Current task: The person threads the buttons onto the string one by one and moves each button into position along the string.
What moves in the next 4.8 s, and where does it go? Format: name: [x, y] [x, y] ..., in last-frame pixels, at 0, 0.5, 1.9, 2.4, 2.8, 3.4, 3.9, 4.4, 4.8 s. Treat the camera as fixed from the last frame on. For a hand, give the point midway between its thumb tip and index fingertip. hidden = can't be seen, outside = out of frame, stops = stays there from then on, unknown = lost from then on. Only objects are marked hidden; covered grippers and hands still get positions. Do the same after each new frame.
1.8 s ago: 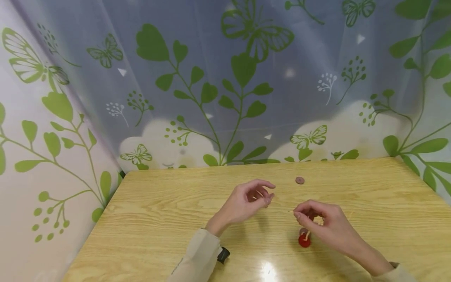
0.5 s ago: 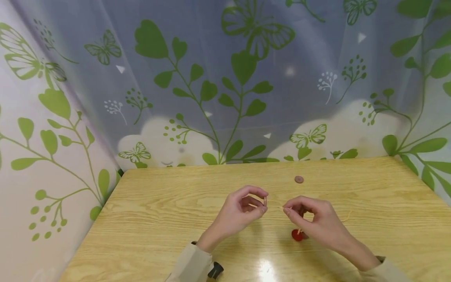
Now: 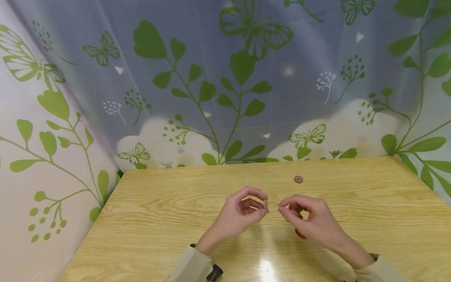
brown button: [266, 204] [267, 206] [272, 210] [273, 211] [272, 211] [273, 211] [272, 213] stops
yellow string: [289, 208] [286, 208] [285, 211] [285, 211] [285, 212] [285, 211] [285, 212] [285, 216] [285, 218]
left hand: [264, 202] [266, 204] [271, 208] [270, 205] [268, 207] [270, 207] [269, 209] stops
right hand: [278, 206] [275, 207] [274, 210] [274, 210] [273, 210] [274, 210] [273, 211] stops

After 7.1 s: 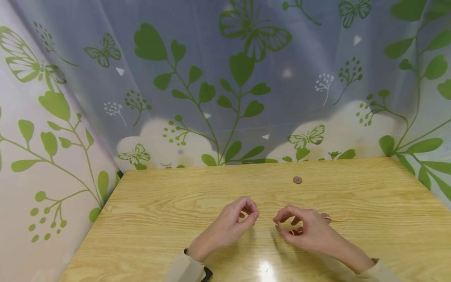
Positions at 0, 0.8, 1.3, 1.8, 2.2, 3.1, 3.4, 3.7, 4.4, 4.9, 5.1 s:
brown button: [278, 227] [281, 233] [284, 235] stops
yellow string: [289, 230] [289, 233] [290, 234] [289, 235] [289, 235] [288, 233] [287, 232] [277, 229] [272, 220] stops
right hand: [275, 222] [278, 229] [281, 233] [282, 234] [281, 233] [284, 229] [283, 226] [279, 223] [262, 218] stops

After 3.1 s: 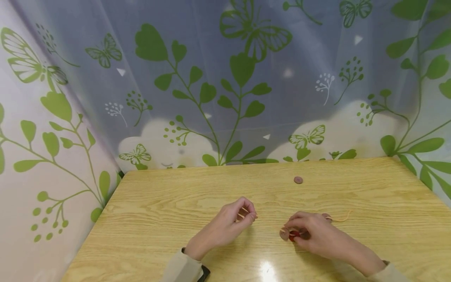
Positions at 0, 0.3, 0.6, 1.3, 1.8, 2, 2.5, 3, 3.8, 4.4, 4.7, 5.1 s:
yellow string: [289, 233] [288, 233] [278, 229] [273, 220] [273, 219] [275, 220] [276, 219] [284, 221] [295, 225] [297, 229] stops
left hand: [253, 212] [255, 212] [255, 213] [255, 214] [255, 214] [257, 213] [258, 212] [262, 211] [268, 189] [281, 180] [287, 178] [294, 178]
right hand: [285, 229] [284, 226] [279, 223] [263, 218] [262, 216] [262, 214] [264, 215] [269, 213] [278, 215] [284, 219] [289, 219] [291, 221]

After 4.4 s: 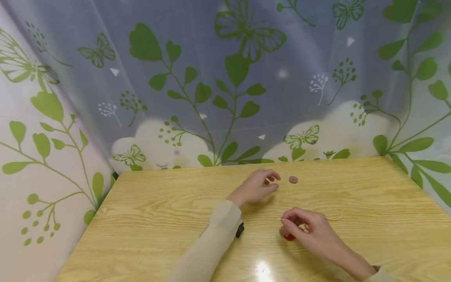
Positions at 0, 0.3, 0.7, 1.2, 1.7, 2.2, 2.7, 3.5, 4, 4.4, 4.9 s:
brown button: [293, 179] [293, 179] [293, 179] [290, 183] [287, 186] [285, 185] [273, 180] [251, 187] [245, 197] [246, 205] [249, 213]
yellow string: [292, 228] [290, 229] [290, 229] [290, 230] [290, 229] [290, 229] [290, 229] [288, 230] [288, 231] [287, 232] [278, 219]
left hand: [276, 180] [283, 178] [289, 177] [290, 182] [286, 184] [282, 182] [273, 179] [252, 185] [246, 195] [247, 202] [250, 210]
right hand: [280, 218] [284, 219] [286, 220] [288, 219] [287, 219] [287, 219] [286, 219] [281, 217] [278, 215] [275, 216] [268, 215]

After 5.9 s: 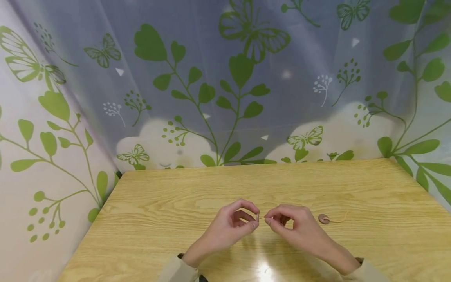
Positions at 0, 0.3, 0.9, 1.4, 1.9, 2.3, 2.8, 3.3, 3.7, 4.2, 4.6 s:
brown button: [258, 218] [259, 219] [261, 220] [262, 220] [261, 220] [261, 220] [262, 223] [263, 225] [265, 226] stops
yellow string: [274, 219] [273, 219] [272, 218] [272, 219] [272, 220] [274, 224] [275, 228] [276, 230] stops

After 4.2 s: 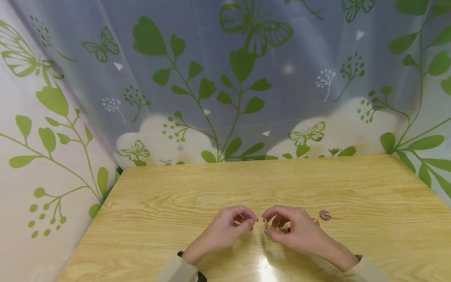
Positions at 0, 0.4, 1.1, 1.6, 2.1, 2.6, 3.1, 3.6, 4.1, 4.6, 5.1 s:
brown button: [266, 224] [267, 225] [272, 233] [273, 234] [272, 234] [273, 232] [270, 229] [267, 227] [255, 210] [243, 190] [237, 183]
brown button: hidden hidden hidden hidden [279, 232] [279, 232] [274, 230] [272, 228] [260, 211] [248, 190] [242, 183]
red button: hidden hidden hidden hidden hidden [289, 232] [285, 230] [282, 229] [271, 212] [258, 191] [251, 184]
brown button: hidden hidden hidden hidden hidden hidden [296, 229] [293, 228] [281, 212] [268, 193] [260, 185]
brown button: [316, 224] [316, 224] [316, 224] [316, 224] [316, 224] [316, 224] [316, 224] [307, 226] [295, 213] [282, 193] [272, 184]
brown button: [325, 215] [325, 215] [325, 215] [325, 215] [325, 215] [325, 215] [324, 216] [322, 218] [316, 209] [302, 192] [290, 183]
yellow string: [278, 230] [277, 230] [280, 233] [280, 234] [279, 234] [284, 232] [283, 229] [284, 228] [276, 211] [263, 191] [256, 183]
left hand: [254, 218] [252, 215] [249, 213] [248, 211] [246, 210] [245, 210] [242, 208] [237, 204] [224, 192] [211, 179] [208, 171]
right hand: [262, 222] [263, 222] [271, 231] [271, 231] [272, 233] [273, 229] [303, 219] [324, 217] [325, 203] [311, 188] [299, 177]

